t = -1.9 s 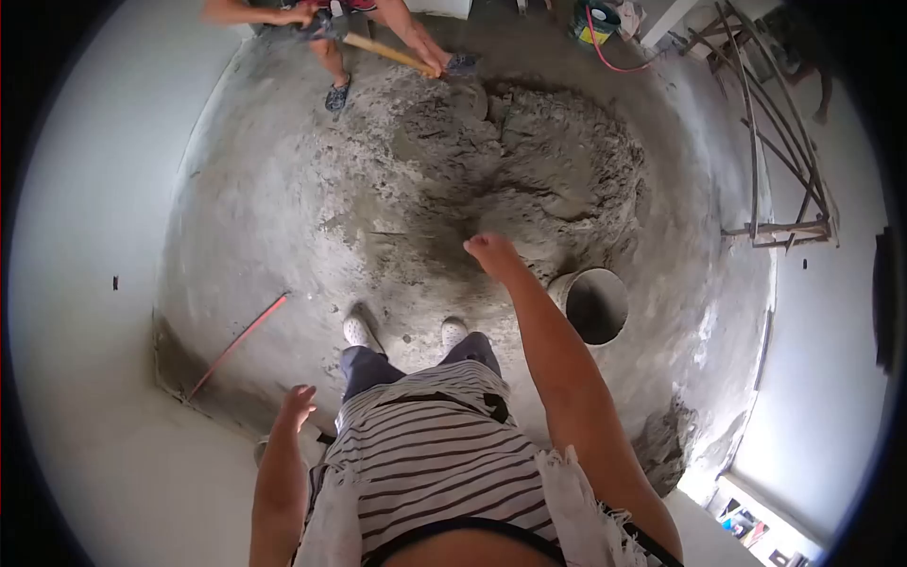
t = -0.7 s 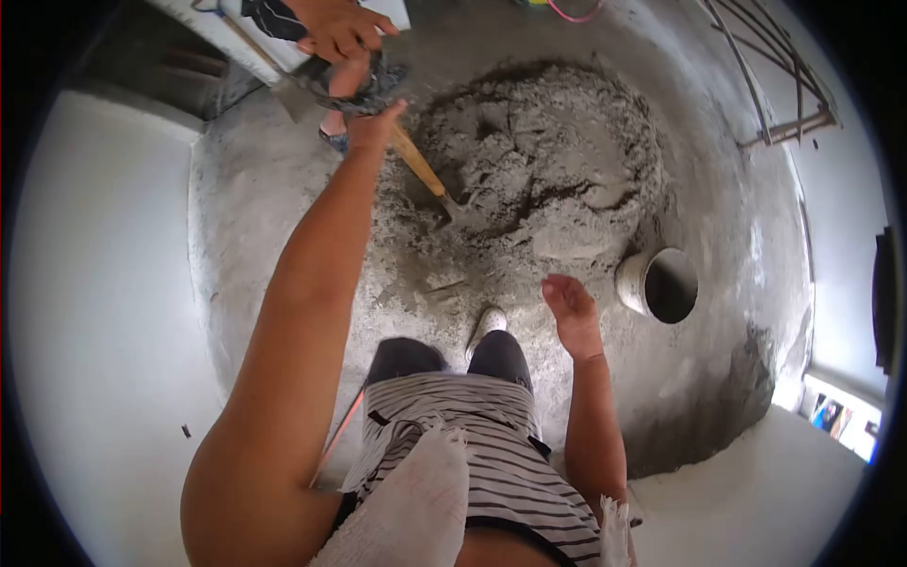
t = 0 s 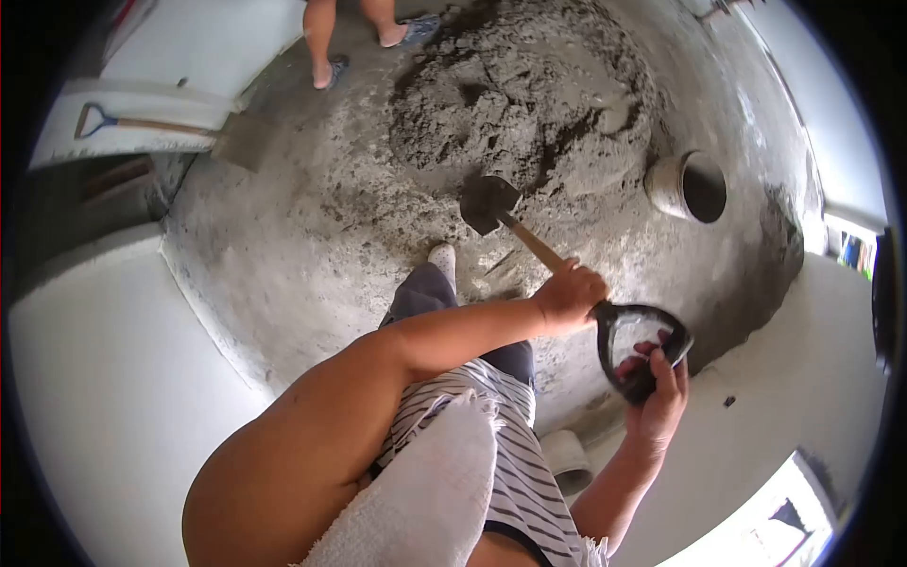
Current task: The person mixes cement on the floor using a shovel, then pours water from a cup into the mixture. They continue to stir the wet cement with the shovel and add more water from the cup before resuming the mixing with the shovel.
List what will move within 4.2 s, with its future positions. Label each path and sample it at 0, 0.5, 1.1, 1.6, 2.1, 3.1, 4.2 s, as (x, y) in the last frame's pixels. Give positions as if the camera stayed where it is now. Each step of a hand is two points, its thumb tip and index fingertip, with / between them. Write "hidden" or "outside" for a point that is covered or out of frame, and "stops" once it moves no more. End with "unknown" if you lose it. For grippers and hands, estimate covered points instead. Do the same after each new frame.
wooden shovel with black D-grip: (550, 261) (489, 327) (436, 336) (525, 227) (450, 246) (466, 345) (460, 201)
left hand: (592, 312)/(602, 299) (505, 314)/(495, 323) (458, 325)/(453, 330) (542, 188)/(539, 192) (484, 220)/(479, 225) (492, 317)/(488, 322) (484, 176)/(481, 176)
right hand: (660, 350)/(662, 333) (512, 456)/(516, 456) (428, 453)/(427, 455) (560, 338)/(566, 346) (425, 379)/(428, 379) (449, 476)/(453, 471) (426, 309)/(425, 310)

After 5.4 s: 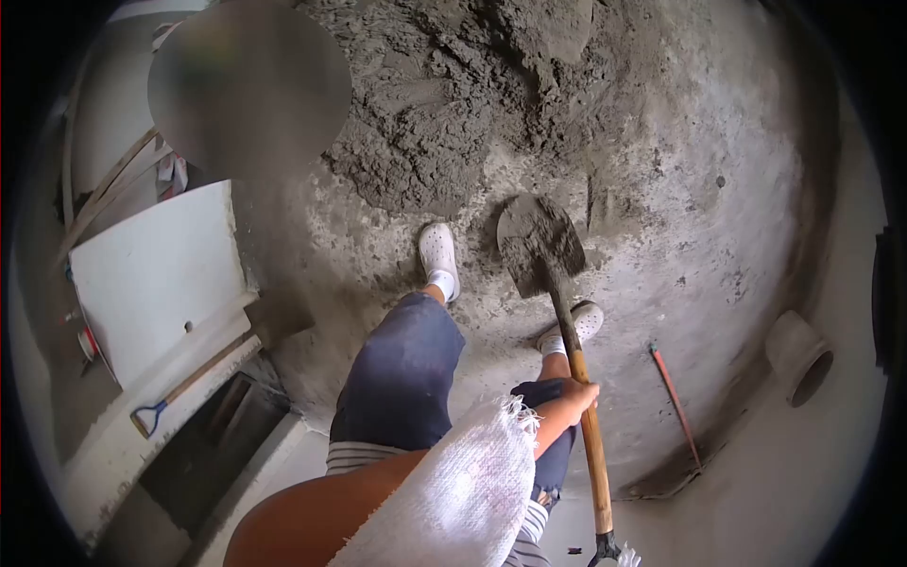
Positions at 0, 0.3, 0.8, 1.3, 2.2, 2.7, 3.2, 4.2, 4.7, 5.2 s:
wooden shovel with black D-grip: (587, 411) (508, 207) (424, 201) (493, 285) (540, 336) (446, 149) (499, 265) (551, 324) (647, 385) (625, 332)
left hand: (594, 377)/(591, 384) (509, 173)/(507, 175) (445, 149)/(440, 155) (499, 241)/(496, 246) (543, 287)/(541, 291) (450, 96)/(449, 103) (505, 234)/(502, 241) (545, 261)/(539, 264) (623, 278)/(619, 292) (601, 262)/(602, 271)
right hand: (625, 561)/(624, 562) (625, 394)/(623, 398) (507, 482)/(508, 484) (554, 514)/(556, 507) (604, 493)/(598, 497) (572, 492)/(600, 504) (562, 505)/(573, 498) (596, 531)/(598, 528) (688, 552)/(689, 550) (699, 505)/(699, 500)

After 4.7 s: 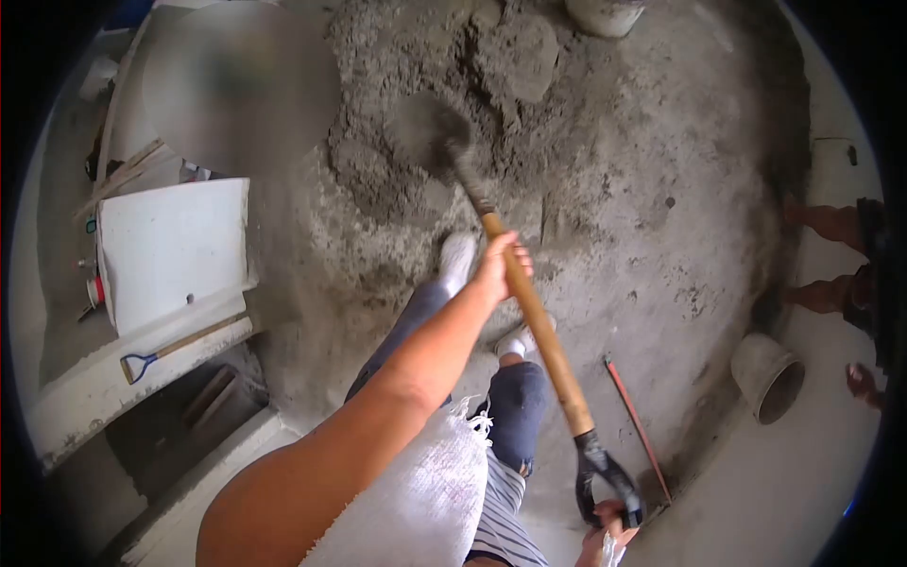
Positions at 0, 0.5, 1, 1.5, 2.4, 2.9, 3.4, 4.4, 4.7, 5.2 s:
wooden shovel with black D-grip: (533, 312) (538, 296) (479, 217) (503, 244) (577, 279) (717, 170) (589, 218) (436, 207) (412, 207) (442, 219)
left hand: (515, 234)/(515, 248) (526, 248)/(527, 255) (471, 180)/(469, 186) (490, 202)/(488, 206) (587, 204)/(580, 208) (705, 125)/(700, 128) (624, 175)/(615, 183) unknown
right hand: (610, 514)/(612, 513) (616, 458)/(617, 456) (574, 327)/(571, 331) (619, 374)/(615, 379) (617, 499)/(611, 500) (695, 513)/(692, 522) (460, 469)/(468, 474) unknown

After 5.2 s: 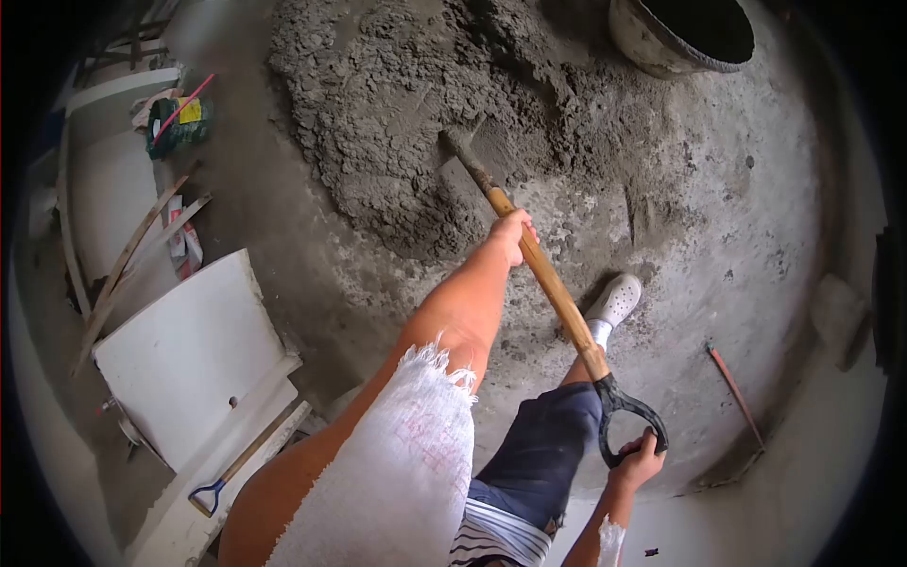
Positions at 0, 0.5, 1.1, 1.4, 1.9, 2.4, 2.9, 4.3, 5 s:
wooden shovel with black D-grip: (546, 276) (610, 343) (823, 402) hidden (841, 383) (780, 411) (570, 429) (483, 379) (501, 408)
left hand: (530, 216)/(527, 222) (594, 283)/(589, 288) (843, 308)/(839, 315) unknown
right hand: (651, 431)/(648, 435) (695, 470)/(691, 473) (770, 552)/(768, 549) unknown

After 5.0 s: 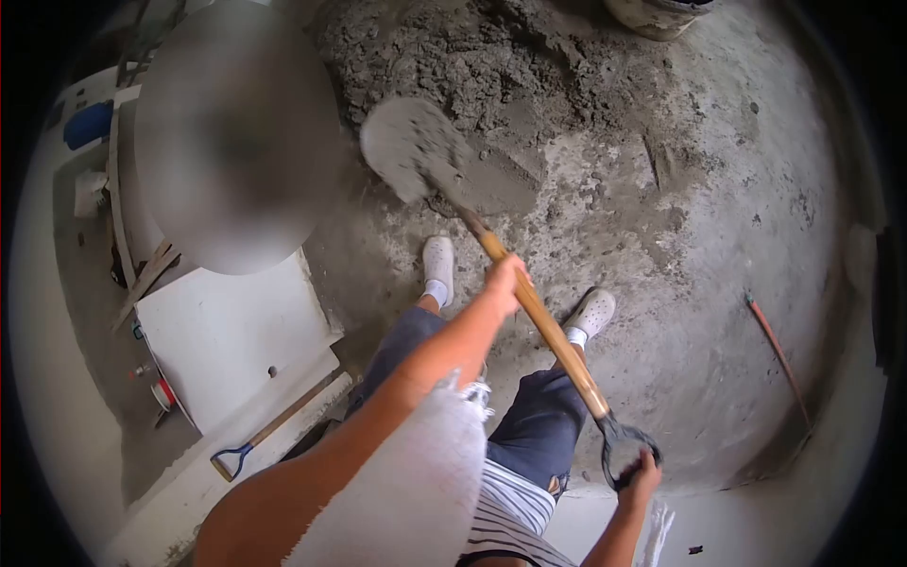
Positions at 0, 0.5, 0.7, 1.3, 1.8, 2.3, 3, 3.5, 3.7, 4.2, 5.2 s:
wooden shovel with black D-grip: (540, 316) (503, 331) (458, 276) (481, 257) (493, 227) (517, 277) (406, 341) (392, 389) (405, 408) (341, 268) (390, 318)
left hand: (524, 262)/(522, 267) (501, 286)/(500, 293) (454, 235)/(452, 240) (470, 209)/(462, 213) (491, 172)/(488, 175) (507, 225)/(490, 223) (416, 281)/(420, 285) (424, 330)/(422, 336) (427, 356)/(426, 362) (356, 228)/(353, 232) (398, 257)/(391, 251)
right hand: (645, 452)/(643, 459) (573, 480)/(567, 479) (539, 402)/(533, 406) (556, 415)/(549, 423) (608, 427)/(563, 419) (605, 467)/(574, 470) outside/(454, 558) (388, 535)/(417, 535) (398, 524)/(417, 527) (366, 390)/(375, 394) (424, 468)/(404, 461)

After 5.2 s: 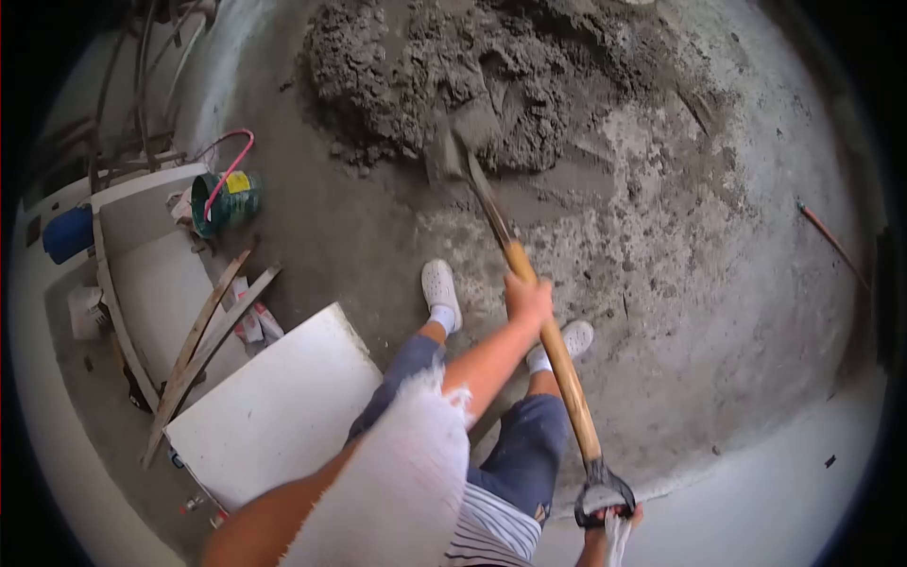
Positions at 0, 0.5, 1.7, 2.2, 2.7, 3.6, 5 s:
wooden shovel with black D-grip: (554, 344) (607, 411) (562, 203) (480, 208) (511, 289) hidden (595, 390)
left hand: (538, 267)/(521, 264) (554, 299)/(553, 310) (545, 145)/(541, 147) (497, 158)/(491, 163) (518, 230)/(515, 236) unknown
right hand: (645, 501)/(618, 507) outside (672, 407)/(676, 407) (526, 500)/(526, 496) (555, 509)/(558, 504) unknown

